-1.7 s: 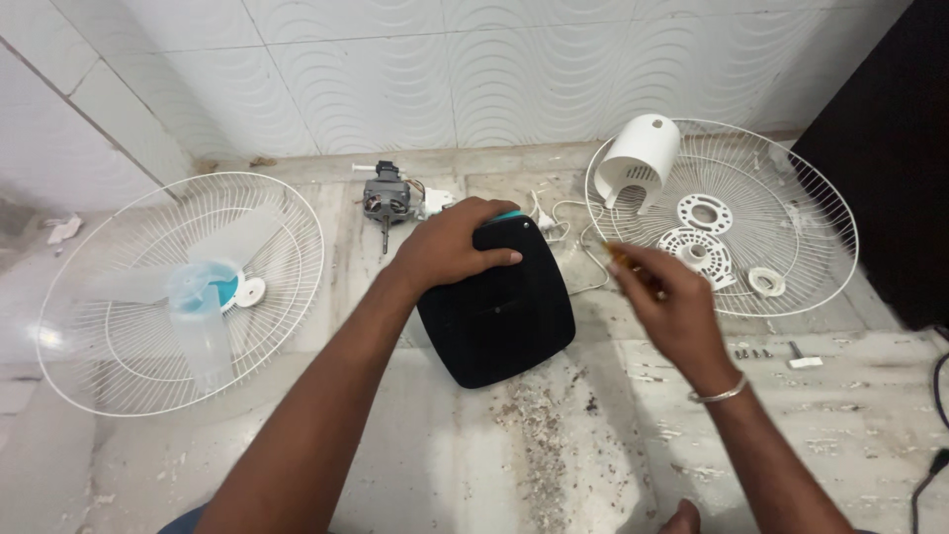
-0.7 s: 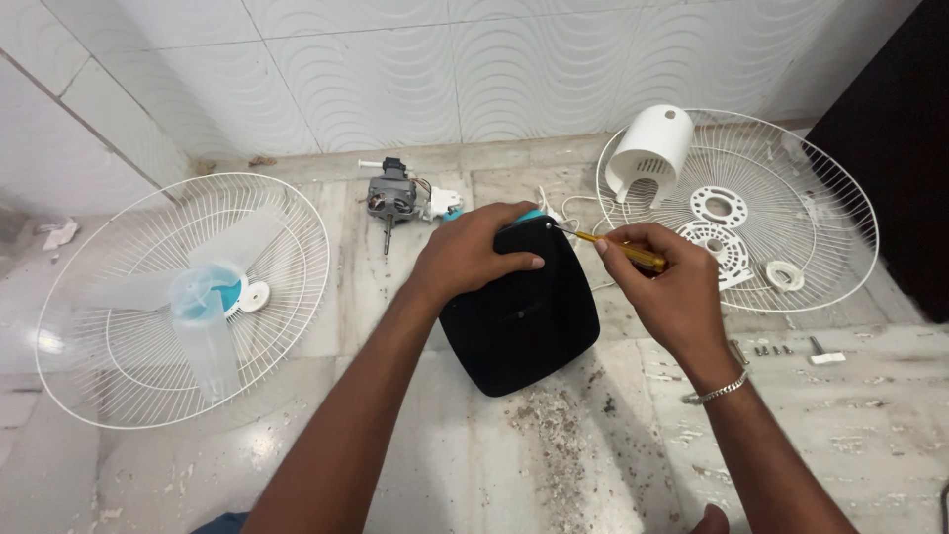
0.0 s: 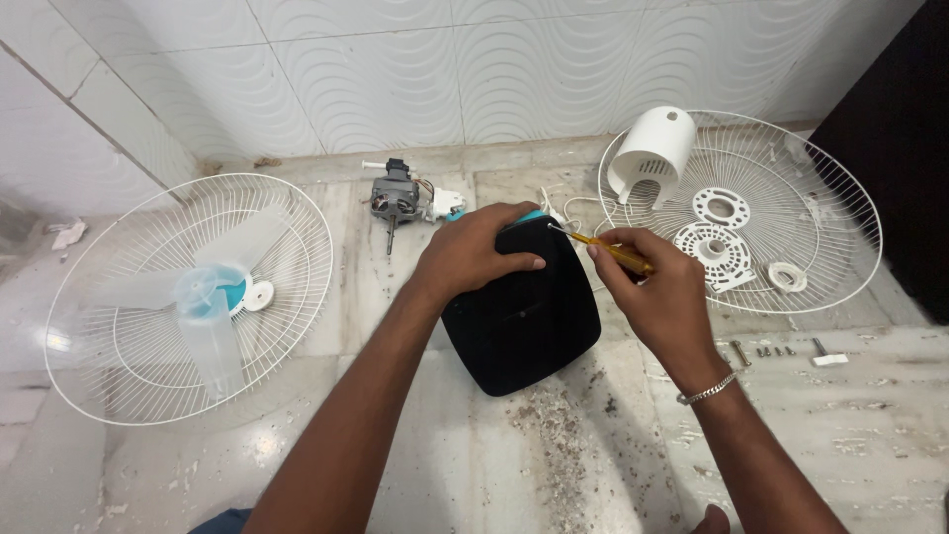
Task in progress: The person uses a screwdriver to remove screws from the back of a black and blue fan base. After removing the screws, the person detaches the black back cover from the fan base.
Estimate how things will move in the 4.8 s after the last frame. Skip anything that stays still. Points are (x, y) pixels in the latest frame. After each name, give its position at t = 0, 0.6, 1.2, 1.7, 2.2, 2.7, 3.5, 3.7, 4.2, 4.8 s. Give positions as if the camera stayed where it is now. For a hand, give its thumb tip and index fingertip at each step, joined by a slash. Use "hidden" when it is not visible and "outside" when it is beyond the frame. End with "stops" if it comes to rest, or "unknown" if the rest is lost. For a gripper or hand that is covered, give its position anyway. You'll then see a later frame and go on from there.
yellow-handled screwdriver: (602, 248) (595, 247) (624, 234) (600, 248) (601, 247) (596, 248) (609, 235) (609, 240) (596, 245) (589, 248)
right hand: (594, 252)/(603, 239) (592, 260)/(595, 241) (615, 234)/(622, 220) (592, 247)/(595, 240) (594, 245)/(599, 237) (589, 249)/(593, 234) (601, 244)/(607, 225) (599, 244)/(606, 228) (590, 248)/(593, 235) (579, 256)/(584, 240)

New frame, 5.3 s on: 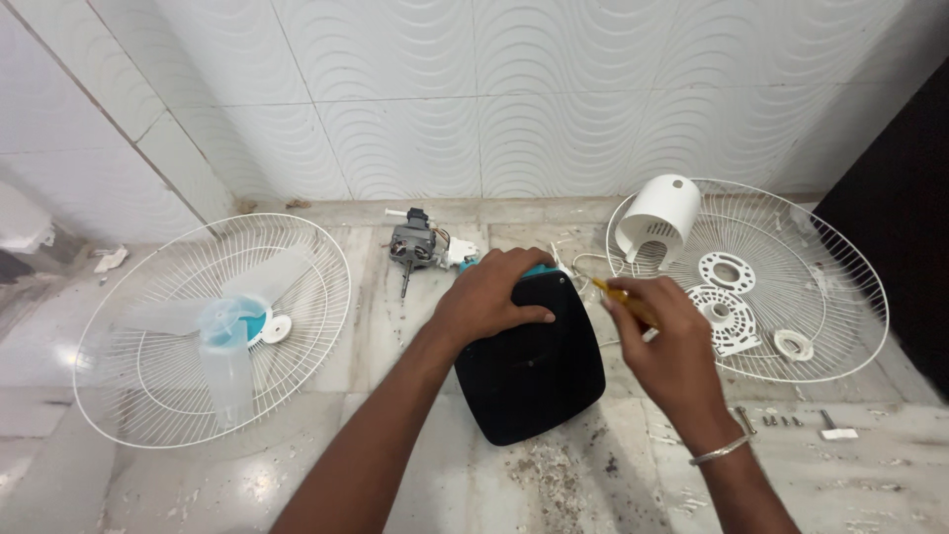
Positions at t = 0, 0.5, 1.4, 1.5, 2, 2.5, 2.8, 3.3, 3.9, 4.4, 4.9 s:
yellow-handled screwdriver: (614, 294) (611, 304) (607, 306) (606, 305) (583, 294) (614, 306) (612, 308) (611, 307) (583, 299) (605, 306) (607, 309)
right hand: (607, 305)/(610, 284) (608, 304)/(610, 297) (599, 309)/(605, 298) (597, 310)/(603, 298) (605, 319)/(583, 292) (609, 304)/(613, 304) (604, 306)/(608, 305) (602, 307)/(609, 301) (587, 321)/(585, 298) (598, 307)/(605, 301) (599, 309)/(605, 304)

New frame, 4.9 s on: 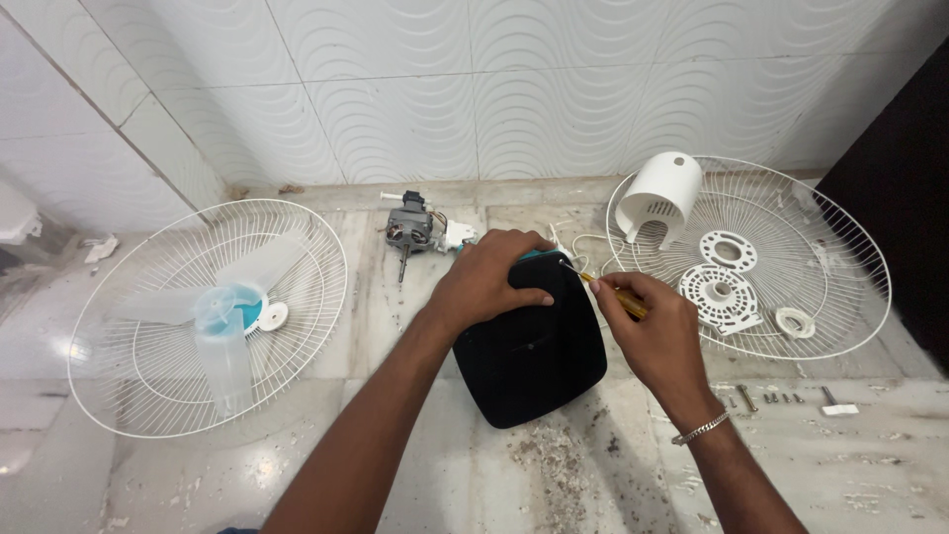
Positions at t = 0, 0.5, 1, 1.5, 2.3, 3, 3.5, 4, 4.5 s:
yellow-handled screwdriver: (605, 289) (576, 278) (618, 280) (601, 290) (579, 277) (606, 284) (597, 286) (627, 270) (600, 286)
right hand: (597, 289)/(604, 285) (583, 303)/(584, 285) (606, 281)/(616, 273) (592, 290)/(600, 284) (600, 300)/(583, 279) (594, 288)/(604, 277) (587, 299)/(593, 284) (616, 276)/(625, 260) (594, 286)/(600, 287)

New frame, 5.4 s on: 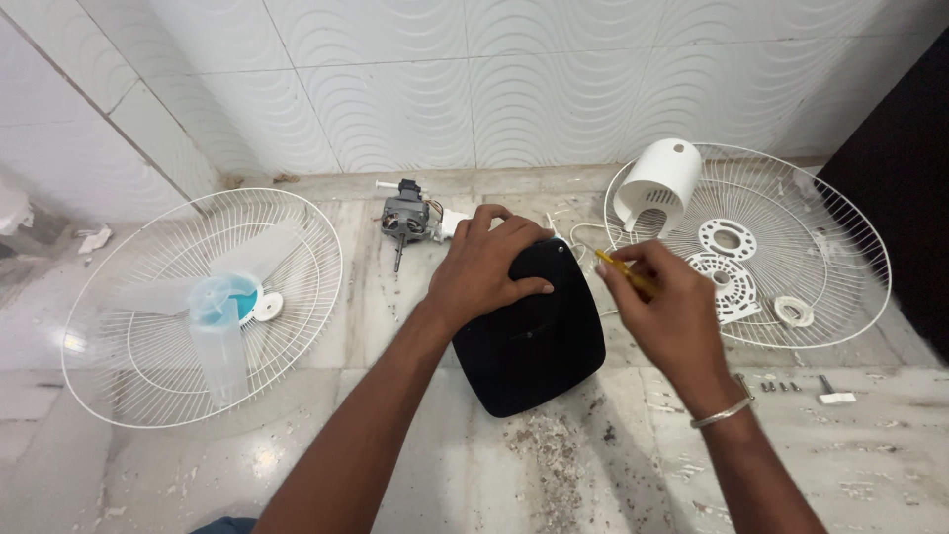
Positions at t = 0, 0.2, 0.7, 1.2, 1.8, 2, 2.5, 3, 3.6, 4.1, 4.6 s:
yellow-handled screwdriver: (615, 264) (621, 265) (602, 276) (595, 274) (621, 261) (615, 268) (603, 278) (592, 277) (636, 263) (605, 280) (604, 280)
right hand: (599, 268)/(613, 260) (607, 272)/(619, 262) (590, 275)/(600, 271) (584, 279)/(597, 269) (607, 265)/(618, 251) (603, 269)/(611, 264) (593, 278)/(601, 275) (582, 282)/(592, 272) (623, 268)/(631, 251) (597, 281)/(604, 272) (594, 282)/(604, 273)

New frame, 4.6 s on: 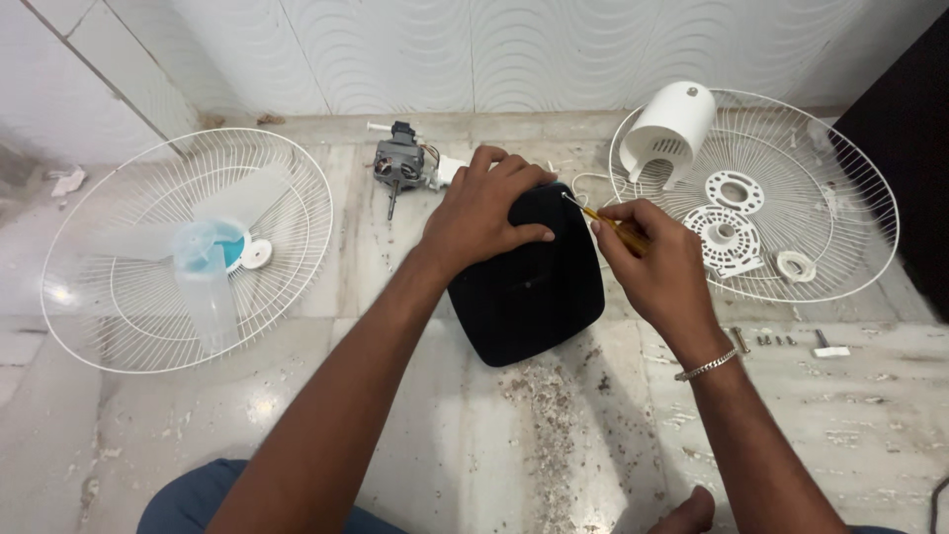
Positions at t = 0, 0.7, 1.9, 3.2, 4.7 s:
yellow-handled screwdriver: (607, 224) (646, 200) (604, 224) (601, 221) (627, 202)
left hand: (548, 241)/(550, 180) (548, 242)/(549, 181) (548, 242)/(548, 180) (549, 241)/(550, 180) (543, 230)/(520, 173)
right hand: (596, 226)/(606, 217) (631, 206)/(640, 186) (597, 224)/(607, 223) (612, 211)/(601, 240) (621, 206)/(626, 189)

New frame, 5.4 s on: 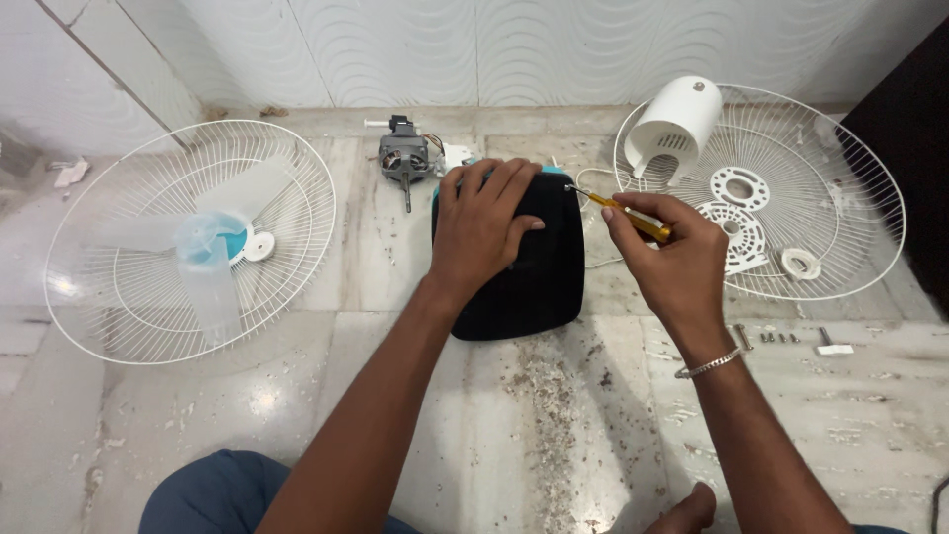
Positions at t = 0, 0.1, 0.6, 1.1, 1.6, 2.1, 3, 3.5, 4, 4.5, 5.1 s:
yellow-handled screwdriver: (618, 211) (618, 212) (613, 211) (614, 212) (602, 204) (627, 207) (599, 213) (626, 193) (616, 208) (610, 209) (591, 202)
right hand: (611, 214)/(617, 198) (611, 215)/(617, 199) (605, 218)/(613, 199) (604, 218)/(614, 199) (605, 227)/(596, 204) (620, 202)/(621, 195) (593, 224)/(600, 204) (618, 203)/(628, 180) (608, 211)/(616, 195) (605, 218)/(610, 200) (615, 231)/(591, 202)

